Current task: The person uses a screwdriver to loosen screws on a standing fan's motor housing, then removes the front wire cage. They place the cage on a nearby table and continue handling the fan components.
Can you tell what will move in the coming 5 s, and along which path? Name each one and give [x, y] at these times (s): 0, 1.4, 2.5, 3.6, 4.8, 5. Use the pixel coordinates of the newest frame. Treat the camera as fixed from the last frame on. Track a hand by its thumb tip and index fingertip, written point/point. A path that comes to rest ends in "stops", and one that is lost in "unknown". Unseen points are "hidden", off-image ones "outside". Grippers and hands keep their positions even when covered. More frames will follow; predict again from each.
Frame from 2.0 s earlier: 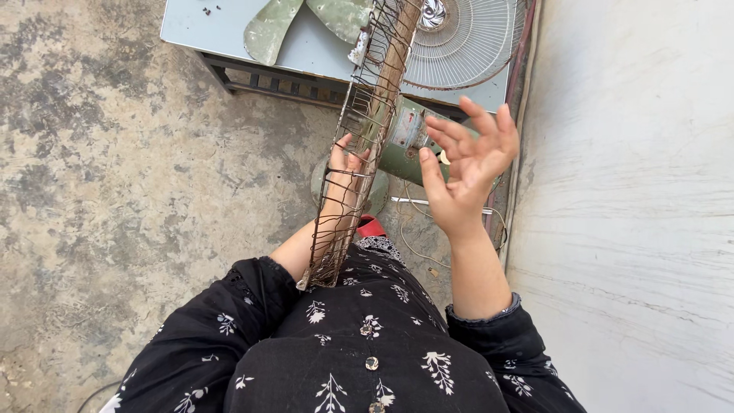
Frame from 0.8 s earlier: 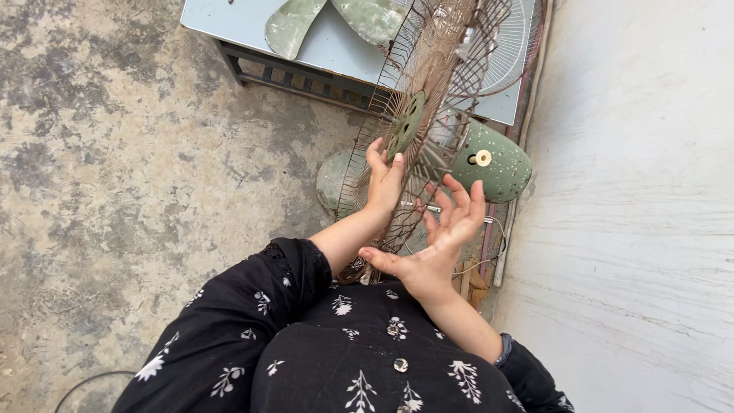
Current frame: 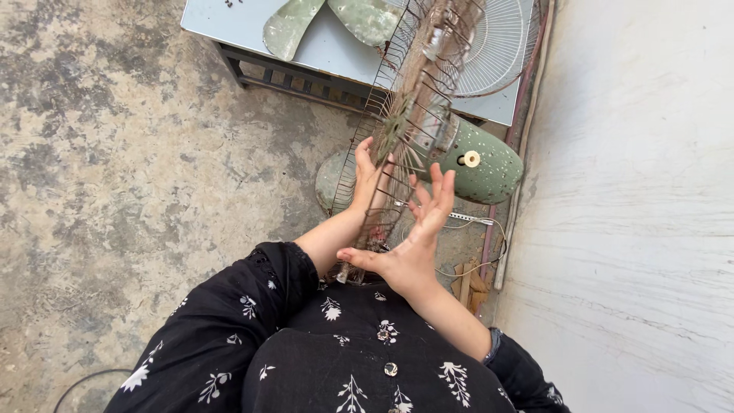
rusty dark wire fan cage: [404, 126] [419, 86] [422, 68] [416, 70] [418, 78] [416, 78]
left hand: [390, 156]/[370, 138] [428, 129]/[368, 105] [397, 124]/[349, 107] [431, 131]/[356, 121] [368, 207]/[350, 187] [358, 211]/[341, 190]
right hand: [342, 256]/[450, 175] outside outside outside outside outside

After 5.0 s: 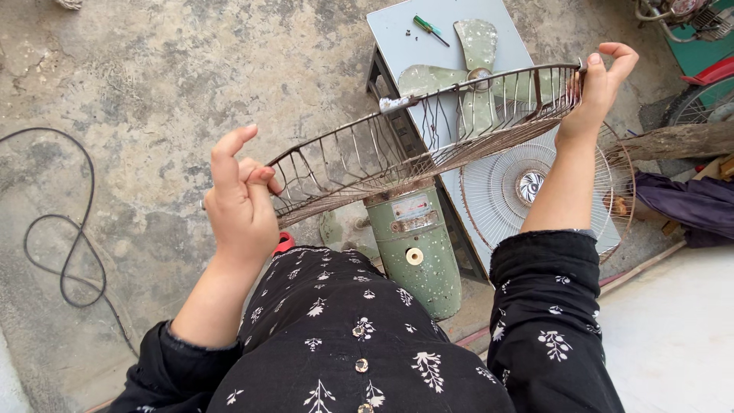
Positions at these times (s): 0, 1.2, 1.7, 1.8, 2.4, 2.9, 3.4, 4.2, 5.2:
rusty dark wire fan cage: [411, 149] [406, 152] [409, 158] [409, 152] [413, 145] [418, 146] [430, 147] [430, 143] [415, 139]
left hand: [253, 167]/[249, 133] [272, 194]/[250, 174] [266, 176]/[246, 162] [269, 162]/[250, 147] [272, 100]/[260, 84] [262, 110]/[251, 104] [248, 127]/[236, 123] [242, 124]/[233, 112] [225, 141]/[211, 123]
right hand: [596, 61]/[601, 51] [593, 58]/[589, 39] [599, 87]/[599, 69] [608, 99]/[607, 81] [614, 106]/[608, 99] [608, 105]/[610, 89] [604, 102]/[613, 86] [606, 94]/[620, 79] [586, 83]/[629, 60]

